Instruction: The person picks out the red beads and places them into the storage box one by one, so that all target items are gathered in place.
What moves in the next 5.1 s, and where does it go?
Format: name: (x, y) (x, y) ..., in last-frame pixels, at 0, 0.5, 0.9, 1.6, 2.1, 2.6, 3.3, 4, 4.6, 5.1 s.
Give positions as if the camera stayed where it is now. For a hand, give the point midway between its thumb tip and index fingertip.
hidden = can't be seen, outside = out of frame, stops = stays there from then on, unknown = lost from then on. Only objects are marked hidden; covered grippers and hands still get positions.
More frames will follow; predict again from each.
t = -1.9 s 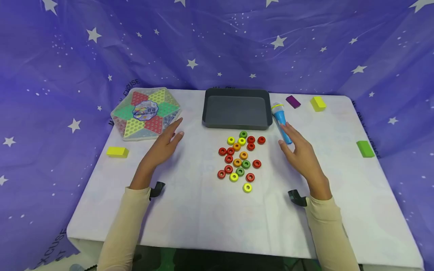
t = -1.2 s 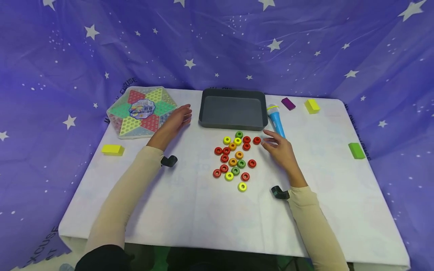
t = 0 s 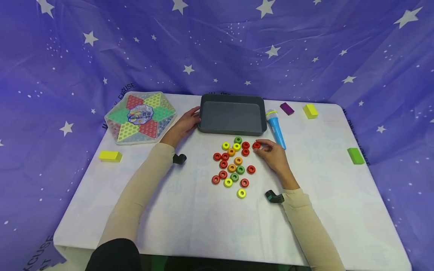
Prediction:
red ring bead: (256, 145) (259, 143) (256, 138) (237, 118) (222, 106) (212, 105) (207, 108) stops
left hand: (200, 112) (200, 113) (200, 115) (200, 118) (200, 120) (200, 120) (200, 120) (200, 119) stops
right hand: (258, 146) (261, 144) (259, 138) (239, 119) (223, 106) (213, 106) (209, 108) (210, 106) (223, 105) (240, 111)

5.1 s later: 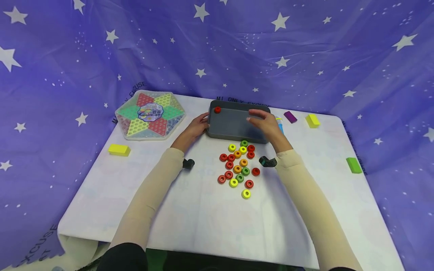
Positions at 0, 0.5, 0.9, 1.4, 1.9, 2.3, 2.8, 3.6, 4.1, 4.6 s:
red ring bead: (256, 172) (256, 172) (256, 172) (256, 172) (256, 172) (256, 170) (257, 170) (256, 162) (252, 148) (244, 134)
right hand: (250, 114) (261, 132) (263, 147) (261, 164) (258, 171) (256, 172) (256, 172) (257, 163) (253, 149) (245, 133)

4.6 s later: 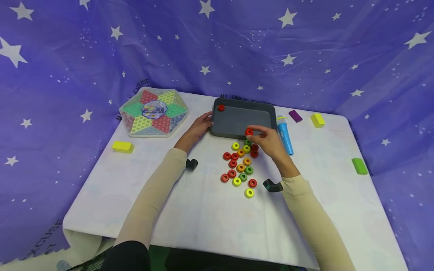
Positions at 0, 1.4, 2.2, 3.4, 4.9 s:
red ring bead: (249, 132) (231, 105) (229, 107) stops
right hand: (250, 132) (231, 104) (230, 107) (236, 107) (261, 134)

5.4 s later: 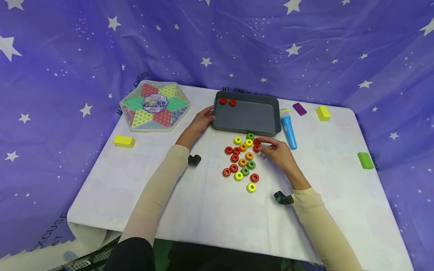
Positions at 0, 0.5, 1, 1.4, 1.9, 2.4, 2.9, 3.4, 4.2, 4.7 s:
red ring bead: (256, 148) (257, 149) (255, 151) (255, 151) (261, 142) (262, 127) (258, 112) (252, 105) (247, 104) (242, 104)
right hand: (261, 145) (260, 149) (256, 152) (257, 152) (263, 144) (265, 127) (259, 112) (254, 104) (249, 104) (245, 103)

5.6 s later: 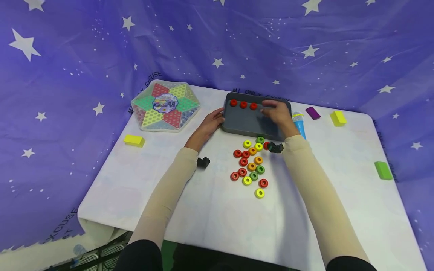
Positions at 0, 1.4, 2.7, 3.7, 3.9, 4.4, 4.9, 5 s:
red ring bead: (267, 145) (267, 145) (270, 146) (273, 125) (272, 118) (268, 109) (265, 106) (265, 107)
right hand: (265, 106) (276, 145) (272, 148) (275, 124) (275, 118) (271, 109) (268, 106) (268, 106)

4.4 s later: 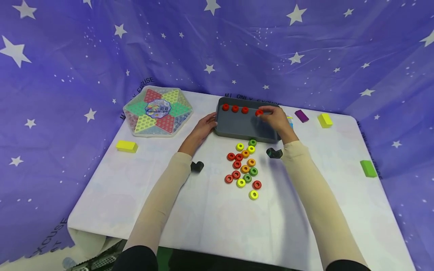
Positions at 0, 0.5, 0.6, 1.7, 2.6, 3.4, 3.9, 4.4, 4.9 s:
right hand: (262, 112) (259, 109) (259, 109) (261, 109) (280, 117) (272, 162) (263, 179) (259, 184) (259, 185)

